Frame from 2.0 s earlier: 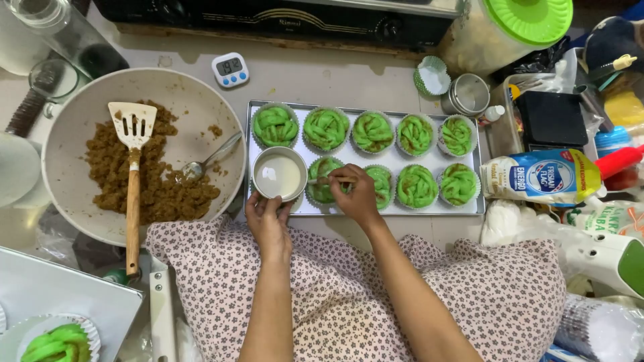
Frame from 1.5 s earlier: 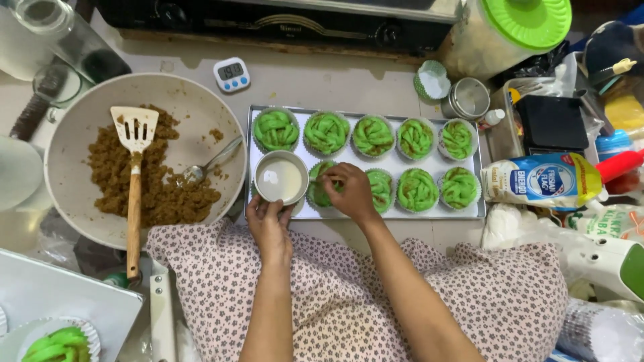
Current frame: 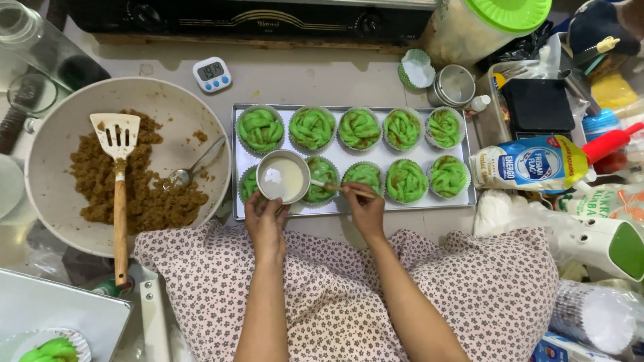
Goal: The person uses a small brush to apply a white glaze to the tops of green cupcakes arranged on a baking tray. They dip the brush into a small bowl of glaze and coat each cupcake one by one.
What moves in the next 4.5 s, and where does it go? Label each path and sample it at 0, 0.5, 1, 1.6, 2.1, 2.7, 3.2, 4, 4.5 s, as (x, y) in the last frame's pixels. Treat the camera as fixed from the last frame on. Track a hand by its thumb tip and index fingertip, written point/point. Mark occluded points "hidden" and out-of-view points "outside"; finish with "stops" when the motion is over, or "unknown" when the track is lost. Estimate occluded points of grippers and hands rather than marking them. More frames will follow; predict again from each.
small metal bowl of white glaze: (283, 177) (286, 178) (305, 184) (283, 178) (285, 178) (299, 181) (289, 177) stops
small wooden-handled pastry brush: (344, 189) (352, 195) (340, 195) (361, 190) (364, 191) (355, 187) (364, 190) (362, 191) (356, 184)
left hand: (281, 199)/(259, 191) (282, 200)/(260, 191) (297, 206)/(276, 190) (281, 199)/(258, 191) (283, 200)/(261, 190) (293, 201)/(273, 190) (284, 199)/(264, 190) stops
right hand: (343, 189)/(343, 186) (354, 192)/(352, 192) (337, 192)/(334, 193) (365, 188)/(361, 187) (368, 188)/(366, 187) (358, 186)/(354, 186) (367, 186)/(364, 186) (365, 188)/(362, 189) (358, 185)/(353, 184)

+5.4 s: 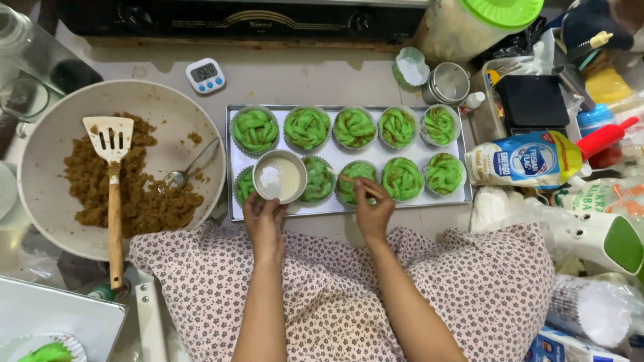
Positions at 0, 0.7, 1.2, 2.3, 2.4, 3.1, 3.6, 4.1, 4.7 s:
small metal bowl of white glaze: (280, 177) (273, 177) (265, 177) (259, 181) (260, 182) (261, 181) (278, 182) (257, 179) (273, 192)
small wooden-handled pastry brush: (357, 184) (345, 184) (347, 197) (334, 181) (326, 179) (325, 178) (309, 191) (324, 174) (307, 193)
left hand: (278, 199)/(256, 191) (274, 200)/(251, 193) (267, 200)/(244, 194) (260, 204)/(240, 198) (261, 205)/(240, 199) (263, 204)/(241, 197) (277, 203)/(254, 192) (260, 202)/(238, 199) (272, 219)/(246, 206)
right hand: (357, 183)/(356, 181) (345, 185)/(342, 182) (348, 193)/(344, 194) (335, 182)/(331, 177) (327, 182)/(324, 177) (325, 180)/(320, 175) (301, 188)/(299, 190) (326, 177)/(324, 173) (303, 200)/(301, 197)

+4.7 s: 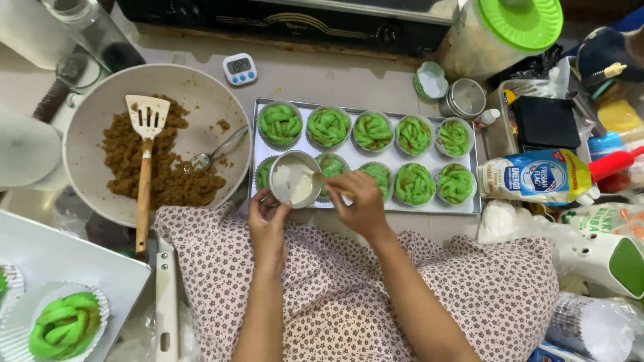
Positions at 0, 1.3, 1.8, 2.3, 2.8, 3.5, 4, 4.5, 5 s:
small metal bowl of white glaze: (296, 179) (231, 155) (225, 156) (226, 156) (242, 159) (233, 157) (232, 157) (231, 157) (259, 162)
small wooden-handled pastry brush: (328, 182) (295, 176) (293, 171) (291, 181) (320, 171) (311, 163) (300, 184) (303, 185) (284, 173)
left hand: (293, 203)/(269, 190) (232, 179)/(210, 173) (227, 179)/(206, 175) (229, 179)/(206, 174) (242, 183)/(217, 172) (237, 181)/(213, 175) (233, 181)/(211, 175) (232, 181)/(211, 175) (256, 185)/(233, 171)
right hand: (324, 189)/(322, 185) (296, 175)/(297, 173) (296, 171)/(294, 168) (291, 180)/(289, 178) (329, 169)/(325, 168) (318, 161)/(314, 160) (301, 183)/(298, 182) (308, 183)/(305, 184) (282, 175)/(281, 169)

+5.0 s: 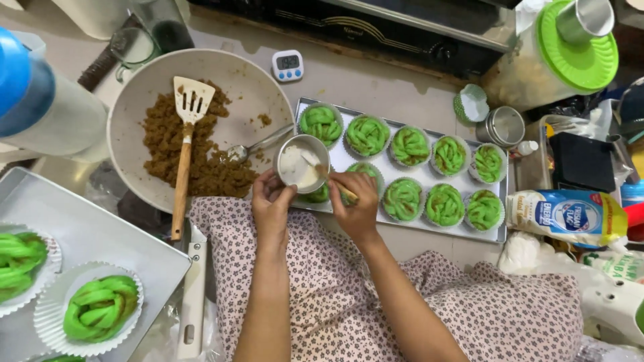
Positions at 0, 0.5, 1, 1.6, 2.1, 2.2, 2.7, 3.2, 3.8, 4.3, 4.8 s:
small metal bowl of white glaze: (303, 164) (288, 157) (285, 157) (283, 158) (285, 158) (293, 160) (298, 160) (293, 159) (297, 161) (298, 159) (288, 157)
small wooden-handled pastry brush: (331, 180) (358, 180) (336, 203) (327, 202) (353, 203) (371, 198) (360, 179) (356, 196) (371, 195) (358, 174) (353, 184)
left hand: (298, 188)/(275, 170) (286, 183)/(263, 170) (282, 181)/(260, 170) (280, 182)/(260, 173) (282, 182)/(260, 172) (287, 184)/(268, 172) (293, 184)/(272, 169) (287, 182)/(268, 170) (291, 183)/(271, 170) (293, 182)/(273, 169) (283, 180)/(264, 171)
right hand: (328, 181)/(329, 176) (367, 180)/(366, 180) (339, 202)/(335, 202) (329, 203)/(325, 199) (359, 200)/(356, 200) (375, 196)/(372, 195) (365, 180)/(363, 178) (363, 196)/(360, 194) (375, 194)/(371, 193) (363, 176)/(362, 173) (353, 185)/(352, 181)

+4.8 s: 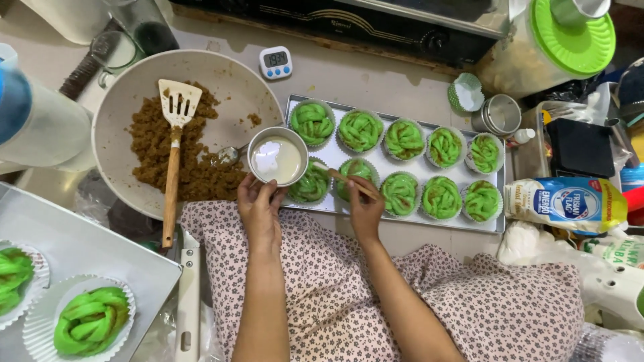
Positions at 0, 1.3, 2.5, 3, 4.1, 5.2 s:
small wooden-handled pastry brush: (346, 181) (344, 168) (346, 181) (355, 171) (357, 190) (341, 196)
right hand: (347, 182)/(345, 178) (352, 167)/(349, 166) (347, 182)/(345, 180) (359, 172)/(356, 171) (362, 189)/(359, 190) (341, 199)/(339, 195)

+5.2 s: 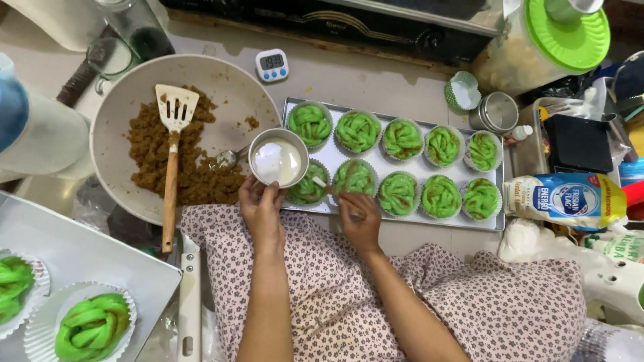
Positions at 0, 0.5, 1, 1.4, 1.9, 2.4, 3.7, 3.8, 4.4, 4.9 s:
small metal bowl of white glaze: (278, 158) (279, 160) (280, 158) (269, 159) (272, 158) (312, 171) (400, 234) (400, 238) (404, 241) (411, 240)
small wooden-handled pastry brush: (340, 197) (358, 192) (339, 178) (335, 194) (343, 197) (397, 197) (460, 232) (459, 234) (451, 239) (449, 243)
left hand: (277, 182)/(256, 175) (278, 184)/(254, 175) (281, 183)/(256, 174) (270, 182)/(247, 177) (272, 183)/(251, 176) (310, 197)/(285, 181) (391, 251)/(375, 233) (392, 252)/(377, 234) (392, 253)/(380, 236) (399, 255)/(386, 236)
right hand: (341, 199)/(339, 195) (359, 191)/(357, 189) (337, 175)/(336, 175) (342, 193)/(338, 192) (349, 197)/(344, 195) (407, 195)/(402, 194) (470, 232)/(463, 232) (466, 234)/(459, 233) (460, 238)/(453, 237) (452, 244)/(448, 241)

